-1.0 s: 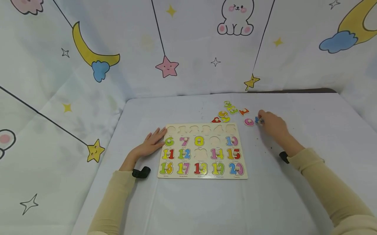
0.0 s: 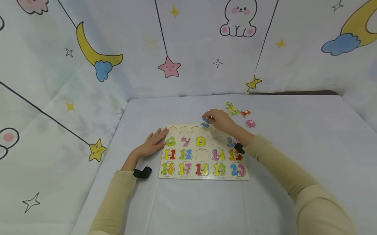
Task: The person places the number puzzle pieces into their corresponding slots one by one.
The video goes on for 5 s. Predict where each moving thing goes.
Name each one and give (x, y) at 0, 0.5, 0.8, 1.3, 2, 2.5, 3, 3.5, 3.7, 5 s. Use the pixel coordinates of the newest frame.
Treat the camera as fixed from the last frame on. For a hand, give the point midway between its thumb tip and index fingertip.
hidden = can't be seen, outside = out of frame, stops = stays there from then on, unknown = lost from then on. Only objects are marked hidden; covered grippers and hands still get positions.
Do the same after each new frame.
blue number 2 puzzle piece: (206, 123) (196, 129) stops
pink number 0 puzzle piece: (250, 123) (250, 123) (250, 123) (250, 123) (250, 123) (250, 123) (250, 123) (251, 123) (251, 124) (229, 125)
right hand: (207, 119) (197, 125) (196, 126) (197, 128) (196, 132) (215, 121) (250, 121) (252, 124) (253, 125) (232, 122)

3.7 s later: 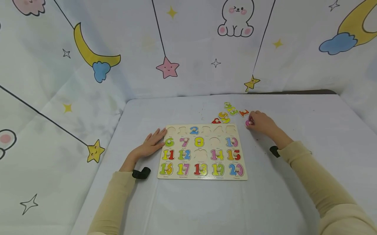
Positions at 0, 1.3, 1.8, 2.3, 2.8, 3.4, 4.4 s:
pink number 0 puzzle piece: (249, 123) (228, 125) (188, 127) (173, 128) (171, 130) stops
right hand: (251, 124) (230, 122) (190, 124) (174, 124) (171, 127) (169, 129) (209, 113)

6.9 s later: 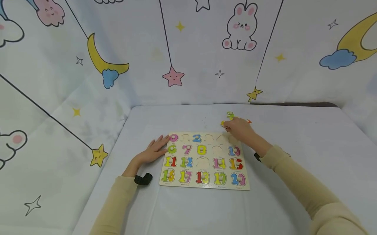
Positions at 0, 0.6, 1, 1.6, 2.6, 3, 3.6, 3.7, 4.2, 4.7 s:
red number 4 puzzle piece: (226, 127) (222, 136) stops
right hand: (227, 130) (223, 133) (222, 135) (222, 135) (231, 127) (242, 118) (239, 122) (238, 121) (238, 119) (242, 119)

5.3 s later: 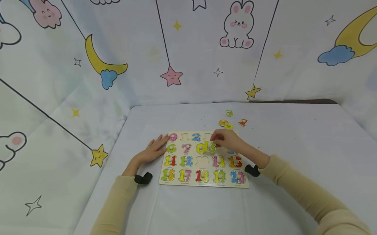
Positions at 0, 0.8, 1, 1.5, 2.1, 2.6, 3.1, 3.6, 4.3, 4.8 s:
yellow-green number 13 puzzle piece: (210, 147) (202, 161) stops
red-orange number 1 puzzle piece: (243, 122) (243, 122) (243, 122) (243, 122) (243, 122) (243, 122) (243, 122) (243, 122) (241, 122) (203, 128)
right hand: (214, 142) (205, 157) (204, 158) (204, 161) (203, 164) (212, 145) (244, 122) (246, 125) (243, 121) (205, 125)

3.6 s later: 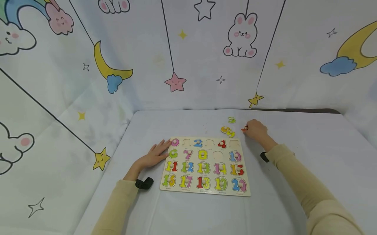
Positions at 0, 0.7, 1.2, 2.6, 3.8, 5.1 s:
red-orange number 1 puzzle piece: (245, 129) (243, 128) (206, 133) (187, 142) stops
right hand: (248, 132) (245, 128) (208, 131) (188, 140) (213, 126) (227, 129)

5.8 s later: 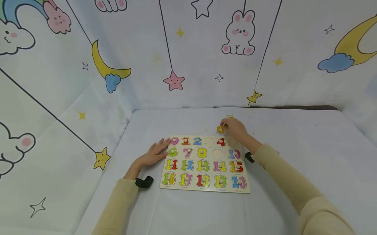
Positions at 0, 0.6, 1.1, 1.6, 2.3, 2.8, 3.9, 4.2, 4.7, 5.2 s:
orange-yellow number 9 puzzle piece: (221, 129) (223, 138) (218, 151) (217, 147) (217, 153) stops
right hand: (223, 127) (226, 134) (219, 148) (216, 144) (221, 153) (221, 155) (229, 128) (233, 121) stops

